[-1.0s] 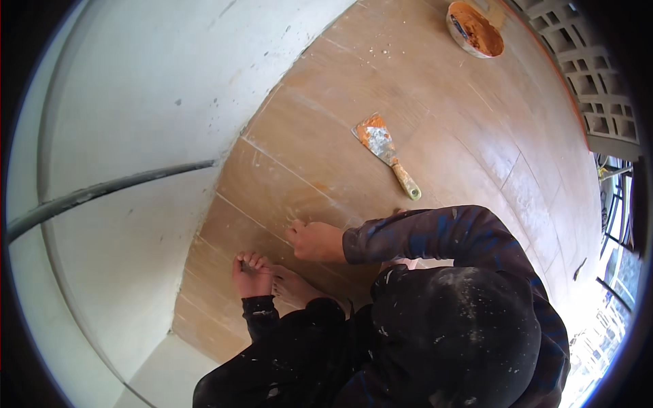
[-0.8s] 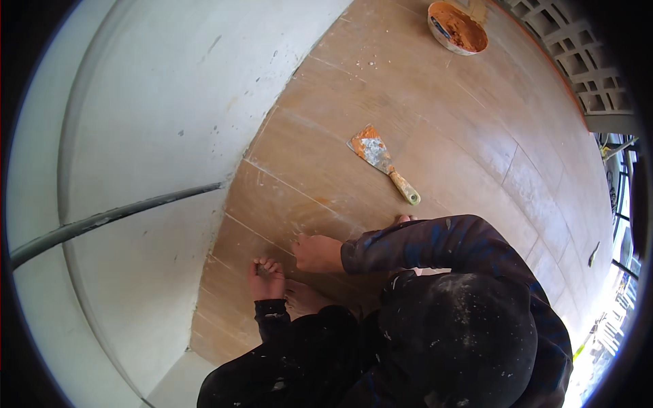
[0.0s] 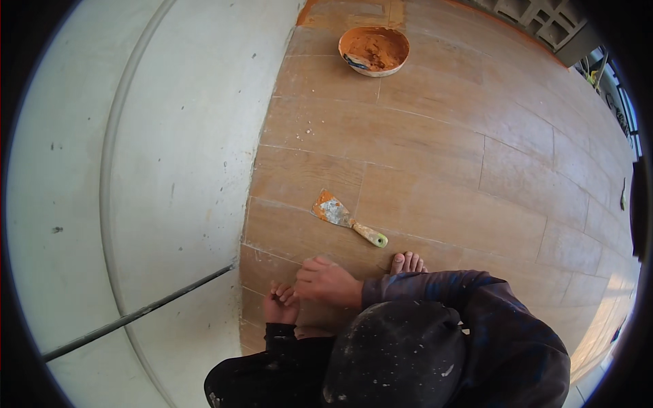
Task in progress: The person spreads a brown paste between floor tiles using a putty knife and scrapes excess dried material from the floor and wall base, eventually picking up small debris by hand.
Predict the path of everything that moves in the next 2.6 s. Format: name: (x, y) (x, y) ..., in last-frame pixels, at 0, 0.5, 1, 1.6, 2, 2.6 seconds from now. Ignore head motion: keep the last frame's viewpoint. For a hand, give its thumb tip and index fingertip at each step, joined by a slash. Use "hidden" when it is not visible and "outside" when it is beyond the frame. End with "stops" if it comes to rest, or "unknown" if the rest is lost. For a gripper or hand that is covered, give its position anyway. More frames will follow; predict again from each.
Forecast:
putty knife with a pale handle: (347, 219) (354, 211) (477, 183) (496, 222) (508, 218) (539, 273)
left hand: (272, 283)/(272, 290) (247, 226)/(248, 243) (363, 155)/(356, 173) (428, 151)/(421, 161) (415, 119)/(408, 127) (388, 29)/(383, 36)
right hand: (311, 292)/(304, 286) (377, 234)/(374, 215) (472, 223)/(472, 205) (475, 240)/(481, 234) (488, 234)/(493, 231) (528, 276)/(527, 281)

